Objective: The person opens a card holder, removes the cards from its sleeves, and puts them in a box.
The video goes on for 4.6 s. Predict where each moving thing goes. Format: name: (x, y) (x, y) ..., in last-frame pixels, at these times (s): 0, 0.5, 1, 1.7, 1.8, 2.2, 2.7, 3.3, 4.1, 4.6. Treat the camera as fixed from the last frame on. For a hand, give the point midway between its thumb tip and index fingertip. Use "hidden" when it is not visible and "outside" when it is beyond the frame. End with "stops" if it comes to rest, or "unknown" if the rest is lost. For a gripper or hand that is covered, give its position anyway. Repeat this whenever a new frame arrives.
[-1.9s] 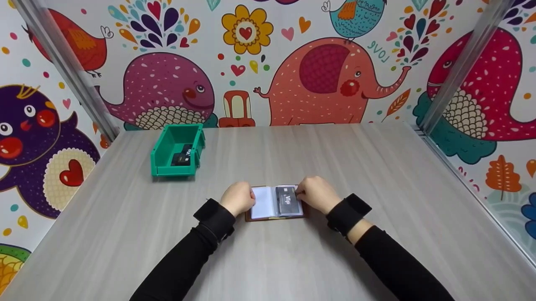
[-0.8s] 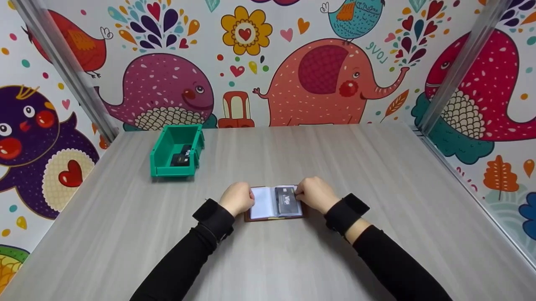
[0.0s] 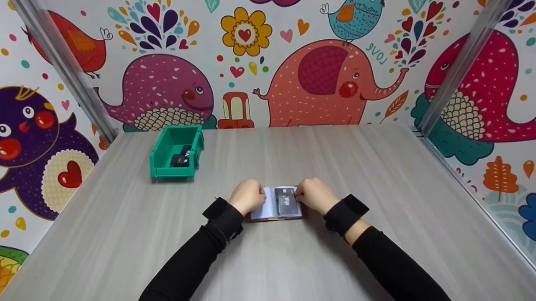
left hand: (261, 202) (271, 205) (272, 205) (272, 207) (272, 207) (274, 207) (275, 206) (272, 206) (268, 206) (263, 204)

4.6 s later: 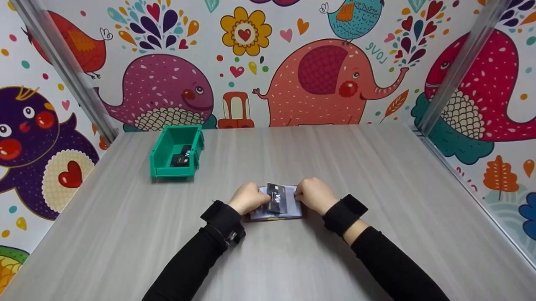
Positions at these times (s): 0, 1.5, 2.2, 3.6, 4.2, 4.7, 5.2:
black VIP card: (277, 198) (230, 163) (203, 149) (178, 147) (182, 157) stops
left hand: (263, 203) (216, 171) (192, 155) (166, 153) (166, 154) (174, 156) (200, 161)

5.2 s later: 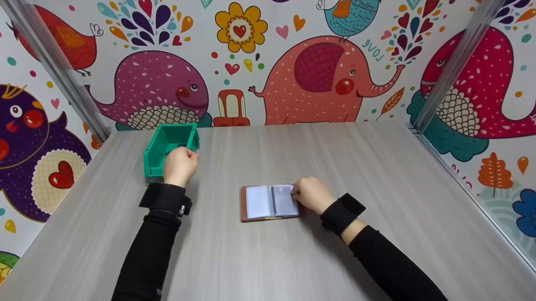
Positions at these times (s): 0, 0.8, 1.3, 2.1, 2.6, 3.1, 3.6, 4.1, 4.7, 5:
left hand: (196, 161) (230, 180) (245, 196) (246, 205) stops

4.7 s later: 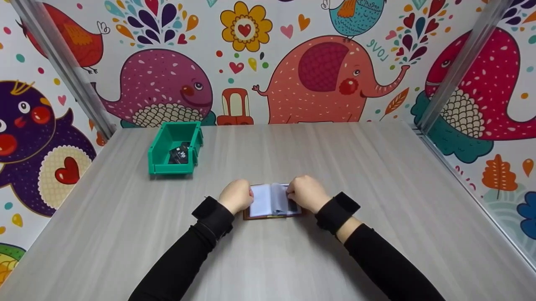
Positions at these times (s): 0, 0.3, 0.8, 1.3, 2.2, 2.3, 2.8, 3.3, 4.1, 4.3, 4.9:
right hand: (288, 200) (287, 203) (282, 203) (279, 203) (274, 203) (274, 203) (275, 204) (274, 205) (276, 206) (275, 206) (278, 197)

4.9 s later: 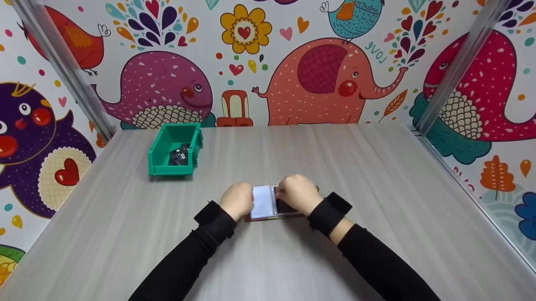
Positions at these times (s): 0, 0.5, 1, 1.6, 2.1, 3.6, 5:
left hand: (249, 206) (249, 206) (250, 206) (249, 207) (249, 207) (273, 208) (273, 205)
right hand: (277, 199) (293, 190) (295, 191) (294, 194) stops

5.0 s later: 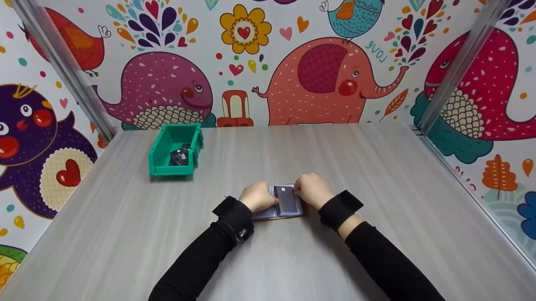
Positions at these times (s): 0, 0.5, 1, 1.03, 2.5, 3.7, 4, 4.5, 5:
plain black chip card: (285, 199) (282, 200) (280, 199) (280, 199) (271, 199) (217, 160) (202, 151) (187, 146) (174, 146)
left hand: (274, 205) (271, 205) (268, 205) (268, 205) (256, 201) (199, 168) (187, 158) (173, 155) (163, 155)

